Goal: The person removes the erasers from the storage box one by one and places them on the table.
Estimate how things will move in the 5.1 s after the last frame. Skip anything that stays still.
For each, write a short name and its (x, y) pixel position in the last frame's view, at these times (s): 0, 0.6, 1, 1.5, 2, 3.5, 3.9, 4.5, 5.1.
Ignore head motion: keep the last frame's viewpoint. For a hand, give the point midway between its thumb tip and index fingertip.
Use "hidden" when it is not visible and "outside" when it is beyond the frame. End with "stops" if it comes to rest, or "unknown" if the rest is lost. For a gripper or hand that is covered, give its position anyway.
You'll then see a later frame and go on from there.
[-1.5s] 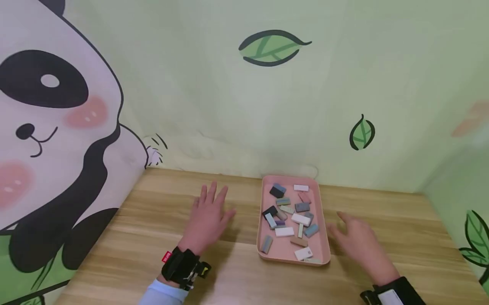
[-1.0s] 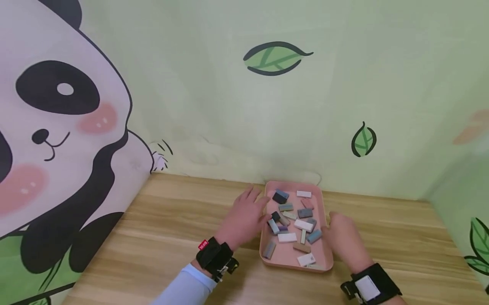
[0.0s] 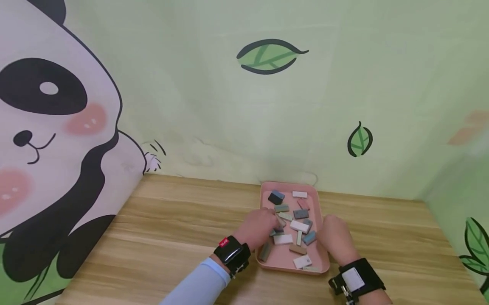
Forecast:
small light blue eraser: hidden hidden (268, 210) (235, 198) (229, 204) (227, 212) stops
left hand: (271, 227) (271, 224) (264, 206) (235, 199) (227, 206) (271, 195) (273, 206) (273, 217) (270, 212)

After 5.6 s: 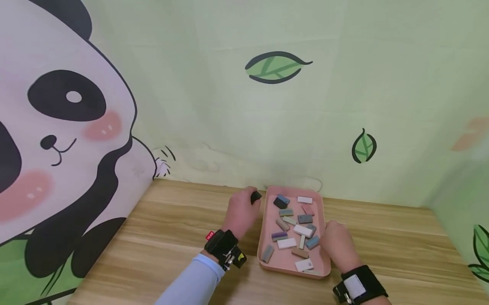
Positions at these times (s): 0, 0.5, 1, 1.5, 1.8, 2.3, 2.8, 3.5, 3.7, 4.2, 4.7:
black eraser: (255, 197) (224, 193) (218, 206) (220, 207) (221, 209) (222, 210) (220, 215) stops
left hand: (255, 191) (226, 190) (219, 201) (222, 205) (221, 211) (222, 209) (252, 195) (287, 233) (285, 236) stops

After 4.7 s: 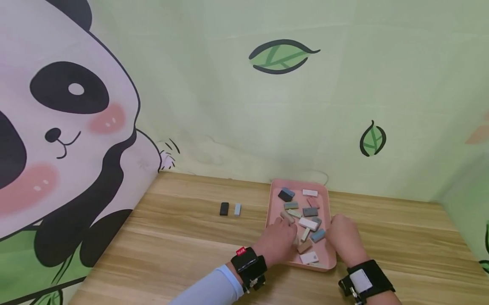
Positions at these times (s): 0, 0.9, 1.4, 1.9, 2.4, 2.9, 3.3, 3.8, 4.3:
white eraser: hidden (275, 199) (231, 183) (214, 196) (213, 201) (213, 202) (214, 202) (213, 204) (211, 207)
left hand: (288, 232) (269, 199) (230, 182) (213, 194) (213, 201) (214, 202) (214, 202) (231, 188) (273, 211)

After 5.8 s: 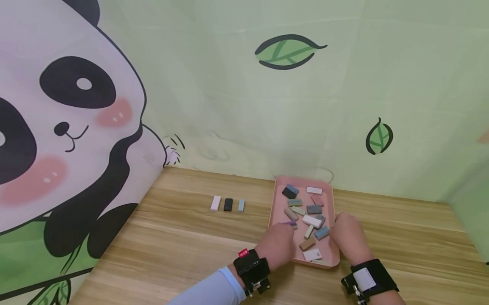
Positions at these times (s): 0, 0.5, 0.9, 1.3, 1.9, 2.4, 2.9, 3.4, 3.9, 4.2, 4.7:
gray-green eraser: hidden hidden (272, 209) (238, 191) (206, 192) (204, 195) (204, 197) (204, 199) stops
left hand: (284, 236) (284, 231) (270, 204) (239, 187) (209, 188) (206, 191) (206, 193) (210, 188) (242, 182) (265, 193) (287, 212)

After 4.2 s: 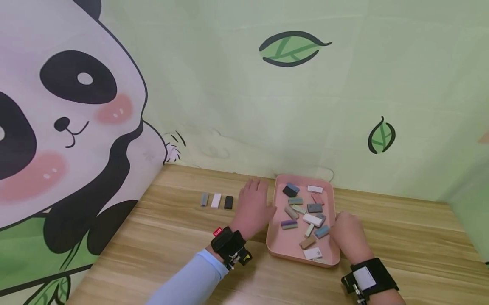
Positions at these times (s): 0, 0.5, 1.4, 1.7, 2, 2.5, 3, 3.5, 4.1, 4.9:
purple and green eraser: (289, 225) (289, 225) hidden hidden hidden (284, 208) (246, 184) (204, 178) (192, 192) (194, 194)
left hand: (266, 191) (288, 211) (290, 225) (290, 227) (289, 223) (281, 203) (247, 181) (208, 175) (196, 187) (196, 190)

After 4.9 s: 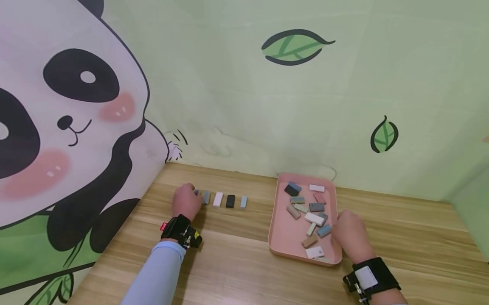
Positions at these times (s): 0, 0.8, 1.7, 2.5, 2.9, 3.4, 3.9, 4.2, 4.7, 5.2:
grayish tan eraser: (293, 212) (293, 212) (293, 212) hidden hidden (293, 217) (261, 197) (247, 204) (244, 212) (244, 214)
left hand: (198, 189) (242, 180) (294, 207) (292, 216) (291, 219) (291, 211) (260, 192) (247, 199) (242, 210) (240, 215)

